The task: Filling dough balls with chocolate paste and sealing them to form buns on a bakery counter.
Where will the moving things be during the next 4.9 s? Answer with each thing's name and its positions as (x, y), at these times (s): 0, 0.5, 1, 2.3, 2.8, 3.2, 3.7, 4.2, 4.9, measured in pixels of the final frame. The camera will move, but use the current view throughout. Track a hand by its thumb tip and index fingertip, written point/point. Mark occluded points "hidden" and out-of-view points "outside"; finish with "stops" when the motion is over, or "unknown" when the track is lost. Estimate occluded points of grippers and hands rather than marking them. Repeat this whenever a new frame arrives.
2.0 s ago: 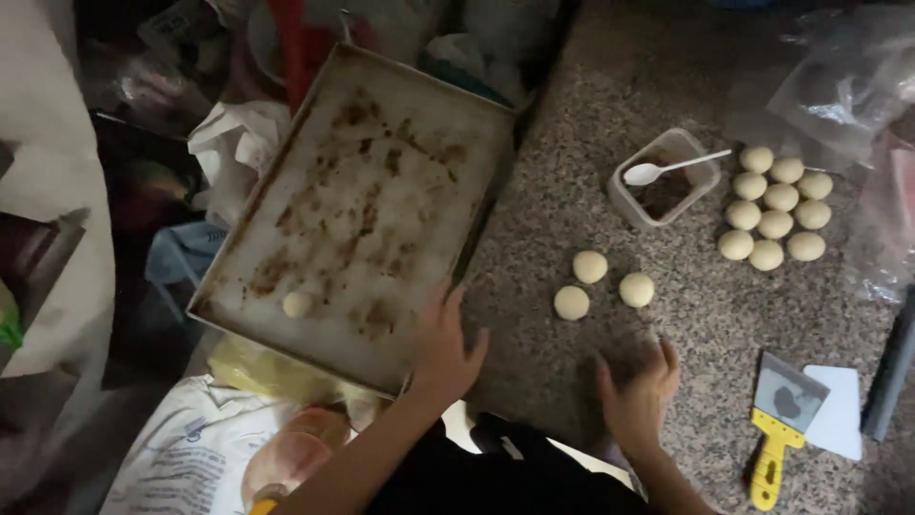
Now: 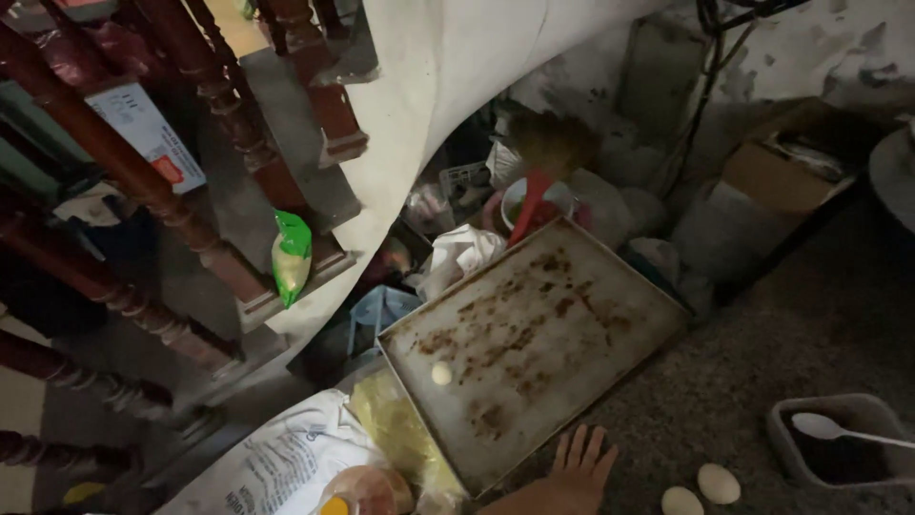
pale round dough ball: hidden hidden outside outside outside (630, 482) (488, 327) (495, 332) (496, 327)
left hand: outside/(619, 453) outside/(618, 449) outside/(619, 446) outside/(615, 437) outside/(671, 504) outside/(654, 495) (495, 344)/(489, 319) (495, 351)/(500, 331) (572, 419)/(586, 382)

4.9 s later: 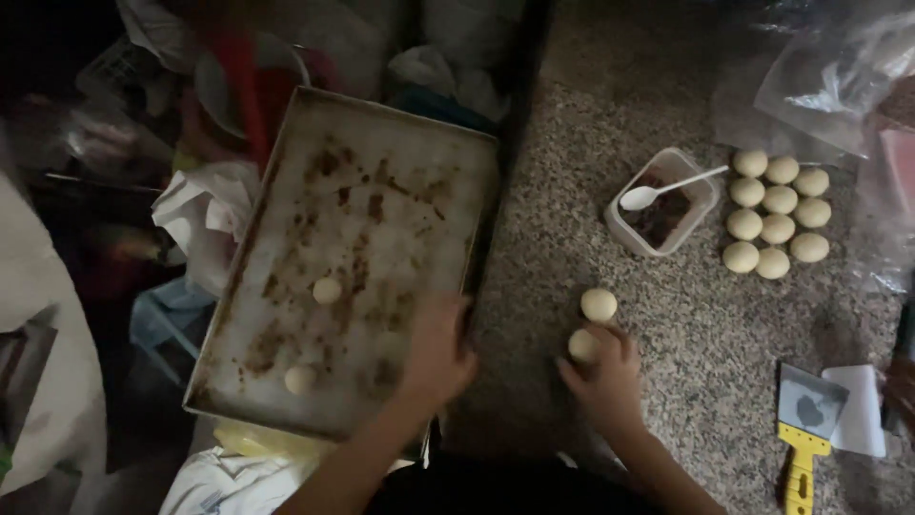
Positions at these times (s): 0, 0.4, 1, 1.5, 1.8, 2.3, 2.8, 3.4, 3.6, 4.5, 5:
pale round dough ball: (583, 345) (662, 389) (685, 387) (689, 353) (681, 389) (676, 373) (670, 369) (644, 395) (614, 393) (352, 207) (354, 204)
left hand: (472, 350)/(462, 302) (548, 427)/(546, 318) (551, 428)/(547, 317) (553, 427)/(548, 315) (555, 427)/(552, 318) (557, 430)/(553, 318) (550, 426)/(550, 316) (569, 413)/(550, 323) (610, 403)/(590, 361) (368, 214)/(343, 193) (370, 213)/(357, 199)
right hand: (567, 365)/(592, 331) (644, 395)/(665, 370) (693, 378)/(686, 354) (672, 342)/(675, 322) (664, 386)/(677, 357) (657, 368)/(670, 343) (646, 359)/(678, 334) (628, 415)/(672, 384) (607, 417)/(632, 381) (548, 414)/(613, 357) (550, 415)/(613, 353)

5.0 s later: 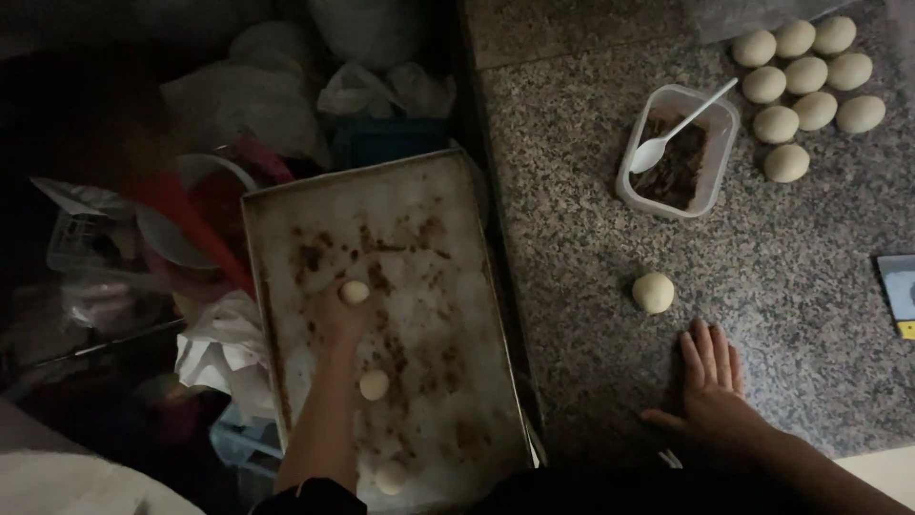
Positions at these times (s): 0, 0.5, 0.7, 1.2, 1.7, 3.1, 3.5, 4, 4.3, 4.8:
pale round dough ball: (653, 292) (653, 292) (653, 292) (709, 328) hidden hidden (720, 351) (694, 346) (701, 384) (688, 389)
left hand: (374, 292)/(355, 283) (386, 298)/(336, 281) (451, 323)/(421, 299) (657, 428)/(598, 327) (653, 433)/(596, 327) (661, 438)/(604, 332) (652, 430)/(599, 328) (656, 433)/(600, 327) (664, 440)/(606, 331) (661, 438)/(606, 332)
right hand: (644, 420)/(684, 334) (641, 419)/(685, 338) (649, 363)/(695, 315) (699, 334)/(707, 311) (727, 338)/(720, 325) (688, 335)/(683, 309) (703, 343)/(713, 310) (676, 354)/(681, 313) (695, 402)/(687, 355) (687, 420)/(692, 364)

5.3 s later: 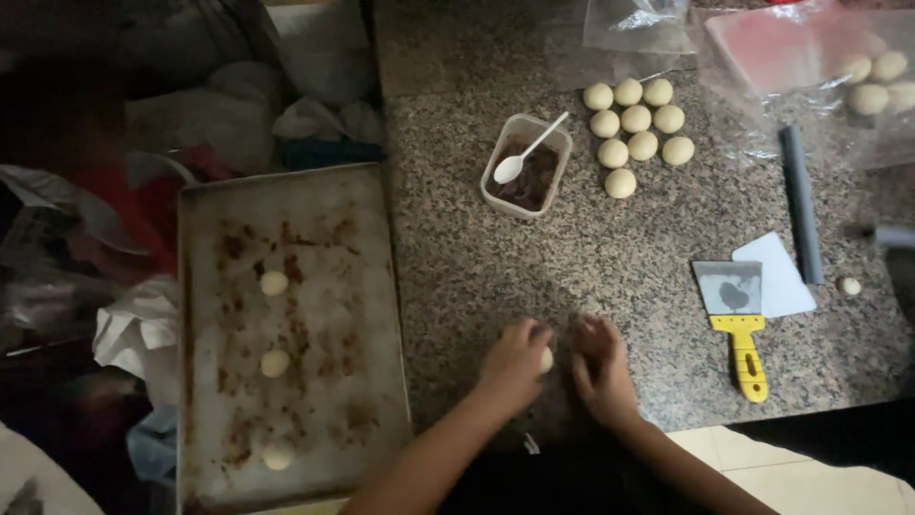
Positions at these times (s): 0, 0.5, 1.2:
pale round dough ball: (542, 359) (396, 272) (275, 210)
left hand: (536, 379)/(549, 340) (411, 283)/(387, 254) (287, 213)/(266, 194)
right hand: (577, 360)/(599, 321) (498, 298)/(558, 285) (481, 287)/(571, 291)

